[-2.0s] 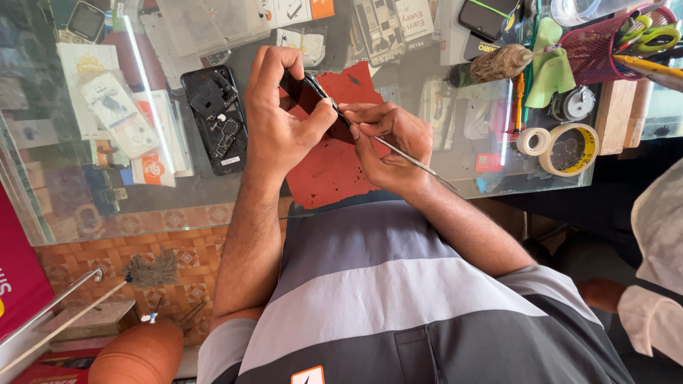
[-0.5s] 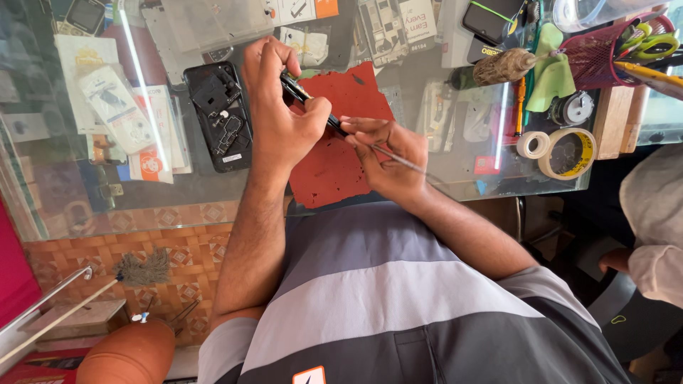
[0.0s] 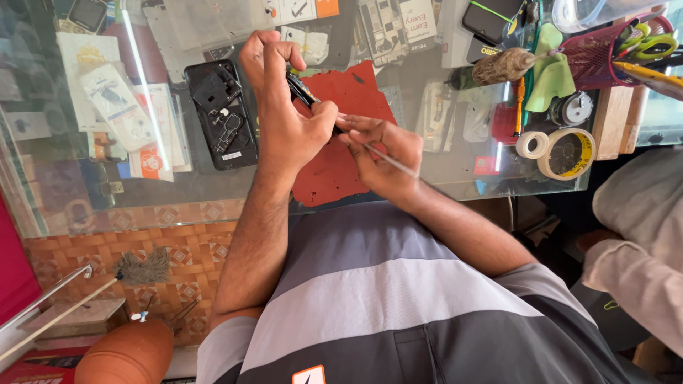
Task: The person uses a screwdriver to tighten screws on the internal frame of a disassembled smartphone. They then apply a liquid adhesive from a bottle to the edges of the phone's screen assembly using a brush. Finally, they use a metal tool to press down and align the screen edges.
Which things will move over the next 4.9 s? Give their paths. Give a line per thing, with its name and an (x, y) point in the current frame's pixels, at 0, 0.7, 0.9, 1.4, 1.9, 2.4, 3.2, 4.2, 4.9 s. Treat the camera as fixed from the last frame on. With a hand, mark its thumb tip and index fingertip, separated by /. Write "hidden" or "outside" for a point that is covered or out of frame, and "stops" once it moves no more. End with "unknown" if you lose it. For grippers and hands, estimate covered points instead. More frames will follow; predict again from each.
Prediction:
black phone screen assembly: (312, 102) (311, 98) (316, 102) (318, 107) (359, 121) (386, 141) (379, 155) (340, 137) (333, 114)
long thin metal pry tool: (380, 154) (391, 165) (394, 169) (401, 170) (464, 145) (490, 140) (456, 66) (467, 95) (456, 132)
left hand: (314, 101)/(286, 40) (323, 104)/(284, 56) (324, 108)/(288, 58) (320, 112)/(294, 61) (367, 137)/(348, 82) (393, 162)/(380, 102) (379, 175)/(382, 127) (306, 143)/(311, 138) (373, 126)/(316, 91)
right hand: (345, 135)/(360, 139) (349, 142)/(363, 146) (351, 144)/(364, 149) (352, 147)/(365, 150) (411, 146)/(451, 133) (412, 126)/(437, 125) (395, 109)/(416, 92) (391, 115)/(418, 104) (378, 126)/(399, 122)

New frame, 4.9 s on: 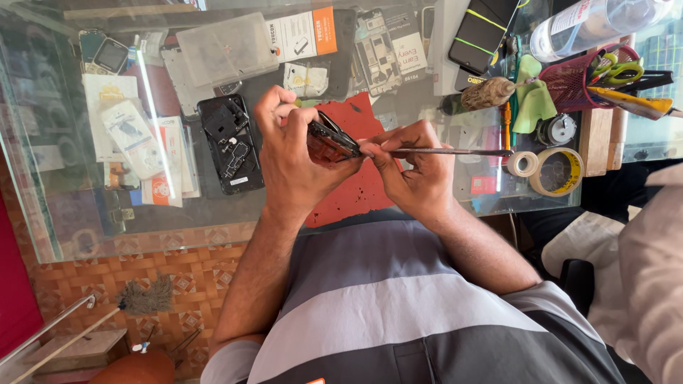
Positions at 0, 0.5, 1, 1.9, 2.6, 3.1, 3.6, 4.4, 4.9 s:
black phone screen assembly: (332, 138) (329, 132) (327, 129) (323, 133) (326, 129) (314, 123) (312, 121) (324, 125) (333, 127)
long thin metal pry tool: (440, 151) (436, 141) (437, 158) (421, 113) (416, 116) stops
stained squeeze bottle with nozzle: (485, 95) (485, 95) (485, 95) (485, 95) (460, 126) (429, 171) (427, 170) (440, 148) (507, 92)
left hand: (369, 147)/(316, 117) (353, 145)/(337, 126) (353, 145)/(343, 127) (366, 155)/(328, 137) (323, 132)/(319, 135) (314, 122)/(312, 127) (314, 122)/(312, 126) (321, 126)/(318, 126) (367, 155)/(338, 135)
right hand: (374, 147)/(392, 144) (371, 142)/(388, 138) (374, 146)/(396, 145) (419, 145)/(431, 129) (454, 136)/(469, 101) (417, 182)/(439, 150) (410, 182)/(432, 150) (431, 161)/(448, 140) (484, 107)/(525, 87)

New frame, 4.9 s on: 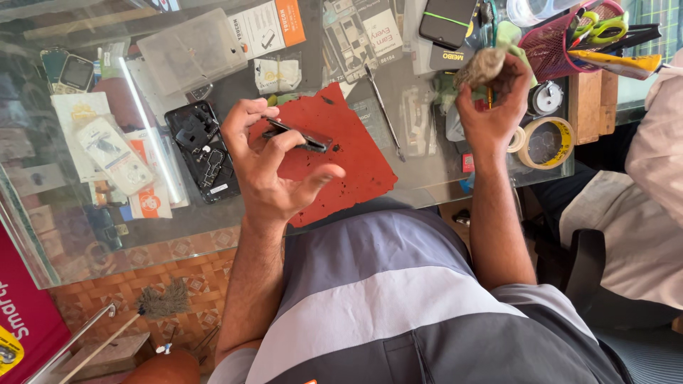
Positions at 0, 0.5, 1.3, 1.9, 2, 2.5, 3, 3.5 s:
black phone screen assembly: (292, 135) (284, 134) (277, 130) (280, 127) (279, 128) (279, 128) (278, 129) (285, 135)
long thin metal pry tool: (384, 112) (384, 112) (421, 100) (378, 171) (378, 171) (368, 174) (368, 171) (378, 182)
left hand: (333, 160)/(300, 143) (328, 139)/(302, 141) (323, 142)/(303, 145) (297, 135)/(295, 136) (298, 136)/(293, 138) (316, 133)/(294, 143) (310, 136)/(285, 139) (324, 148)/(304, 147)
right hand: (463, 84)/(503, 58) (386, 136)/(405, 122) (426, 116)/(417, 134) (354, 160)/(346, 153) (353, 160)/(348, 153) (347, 164)/(346, 159) (354, 164)/(354, 162) (362, 171)/(366, 170)

